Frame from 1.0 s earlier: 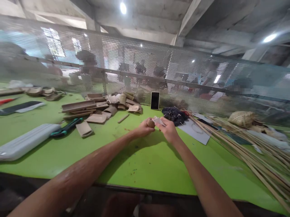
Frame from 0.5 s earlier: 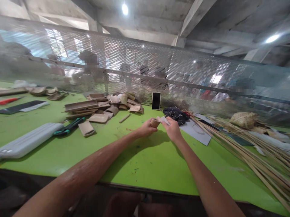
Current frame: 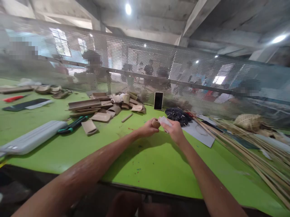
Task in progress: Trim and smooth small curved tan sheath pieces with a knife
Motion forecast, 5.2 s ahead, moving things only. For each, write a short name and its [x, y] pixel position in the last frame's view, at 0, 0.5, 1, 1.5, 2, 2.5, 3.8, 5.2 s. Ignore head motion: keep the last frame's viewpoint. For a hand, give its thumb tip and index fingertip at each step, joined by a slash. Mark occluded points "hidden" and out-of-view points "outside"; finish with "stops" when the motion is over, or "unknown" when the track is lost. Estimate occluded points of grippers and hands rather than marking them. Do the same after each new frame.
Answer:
pale grey blade-like smoothing tool: [164, 122] [164, 122] [165, 122] [161, 128] [159, 131] [160, 128] [161, 125] [161, 125]
left hand: [159, 131]/[160, 123] [159, 131]/[160, 124] [157, 130]/[158, 124] [157, 136]/[155, 126] [156, 136]/[154, 126] [158, 130]/[156, 127] [155, 130]/[154, 125] [154, 128]/[153, 126]
right hand: [161, 122]/[160, 125] [161, 122]/[160, 124] [160, 122]/[160, 125] [157, 127]/[158, 131] [154, 130]/[156, 134] [158, 129]/[156, 130] [156, 128]/[159, 130] [159, 125]/[158, 126]

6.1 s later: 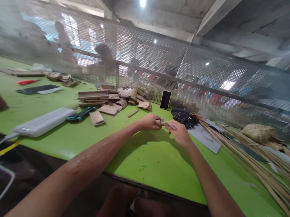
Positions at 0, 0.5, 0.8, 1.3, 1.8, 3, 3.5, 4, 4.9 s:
right hand: [164, 125]/[166, 130] [165, 124]/[163, 123] [164, 125]/[166, 131] [166, 127]/[163, 127] [163, 126]/[166, 133] [166, 127]/[163, 129] [167, 130]/[164, 127] [164, 127]/[163, 127] [162, 126]/[163, 131]

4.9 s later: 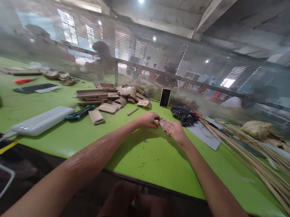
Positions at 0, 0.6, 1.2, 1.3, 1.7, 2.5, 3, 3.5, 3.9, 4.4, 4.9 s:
right hand: [162, 124]/[163, 129] [161, 124]/[163, 129] [160, 124]/[163, 130] [161, 124]/[164, 129] [163, 122]/[162, 124] [163, 123]/[164, 127] [161, 123]/[163, 128] [161, 124]/[160, 128] [163, 124]/[160, 124] [161, 126]/[163, 131] [166, 123]/[161, 119]

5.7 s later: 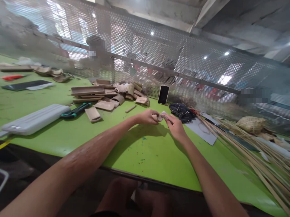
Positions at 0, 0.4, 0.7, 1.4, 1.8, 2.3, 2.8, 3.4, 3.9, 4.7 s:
pale grey blade-like smoothing tool: [166, 116] [162, 119] [165, 117] [163, 121] stops
right hand: [165, 119]/[161, 115] [160, 122]/[160, 125] [163, 120]/[160, 116] [162, 122]/[164, 127] [163, 123]/[165, 127] [162, 125]/[163, 128] [160, 123]/[163, 128] [163, 121]/[163, 125] [161, 122]/[162, 127] [161, 122]/[165, 129]

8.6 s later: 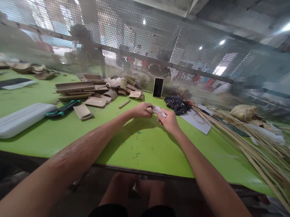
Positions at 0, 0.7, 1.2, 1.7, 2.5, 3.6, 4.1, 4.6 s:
small curved tan sheath piece: [150, 110] [149, 108] [150, 109] [150, 109] hidden [156, 108] stops
pale grey blade-like smoothing tool: [160, 112] [159, 110] [160, 110] [159, 110] [162, 107] stops
right hand: [156, 113]/[157, 117] [155, 112]/[154, 117] [157, 111]/[154, 109] [157, 111]/[153, 112] [160, 108]/[157, 114] [162, 108]/[159, 111] [162, 108]/[159, 110] [162, 109]/[160, 114]

